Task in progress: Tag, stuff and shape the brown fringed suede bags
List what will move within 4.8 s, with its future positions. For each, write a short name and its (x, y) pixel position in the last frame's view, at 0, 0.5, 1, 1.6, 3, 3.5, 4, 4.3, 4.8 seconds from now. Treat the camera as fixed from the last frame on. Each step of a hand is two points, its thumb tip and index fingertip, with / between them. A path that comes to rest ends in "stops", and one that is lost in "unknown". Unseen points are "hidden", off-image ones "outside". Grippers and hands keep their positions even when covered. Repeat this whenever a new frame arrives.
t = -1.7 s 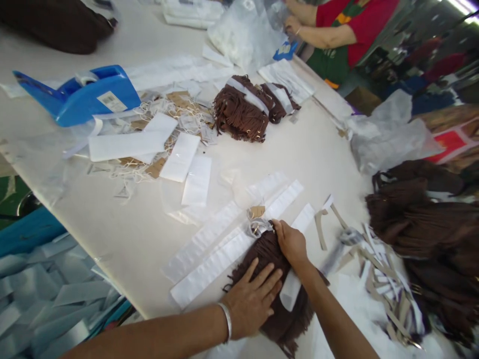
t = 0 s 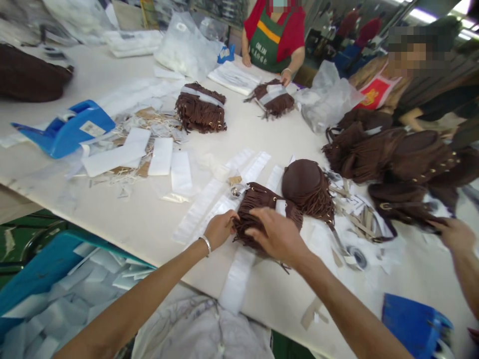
brown fringed suede bag with white wrap: (266, 217) (268, 220) (278, 218) (272, 221) (272, 225) (268, 217) (273, 226) stops
left hand: (234, 221)/(239, 221) (243, 239)/(240, 222) unknown
right hand: (253, 224)/(252, 207) (273, 231)/(269, 222) (287, 210)/(283, 211) (285, 219)/(284, 205) (297, 242)/(291, 229) (289, 247)/(283, 235) (291, 245)/(287, 234) (292, 245)/(292, 232) (290, 235)/(291, 228)

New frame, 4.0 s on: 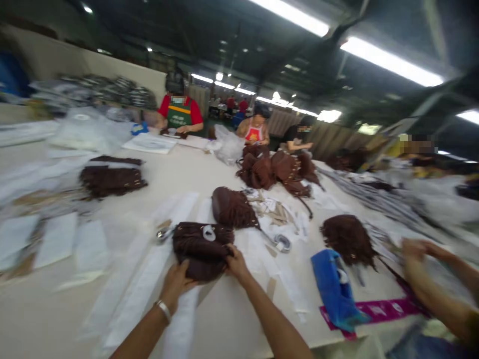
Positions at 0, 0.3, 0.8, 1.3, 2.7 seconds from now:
left hand: (190, 261)/(190, 266) (191, 261)/(189, 265) (189, 261)/(186, 263) (185, 262)/(187, 263) (188, 273)/(189, 265)
right hand: (225, 259)/(220, 251) (225, 258)/(224, 247) (208, 248)/(211, 243) (208, 257)/(208, 257) (202, 288)/(191, 268)

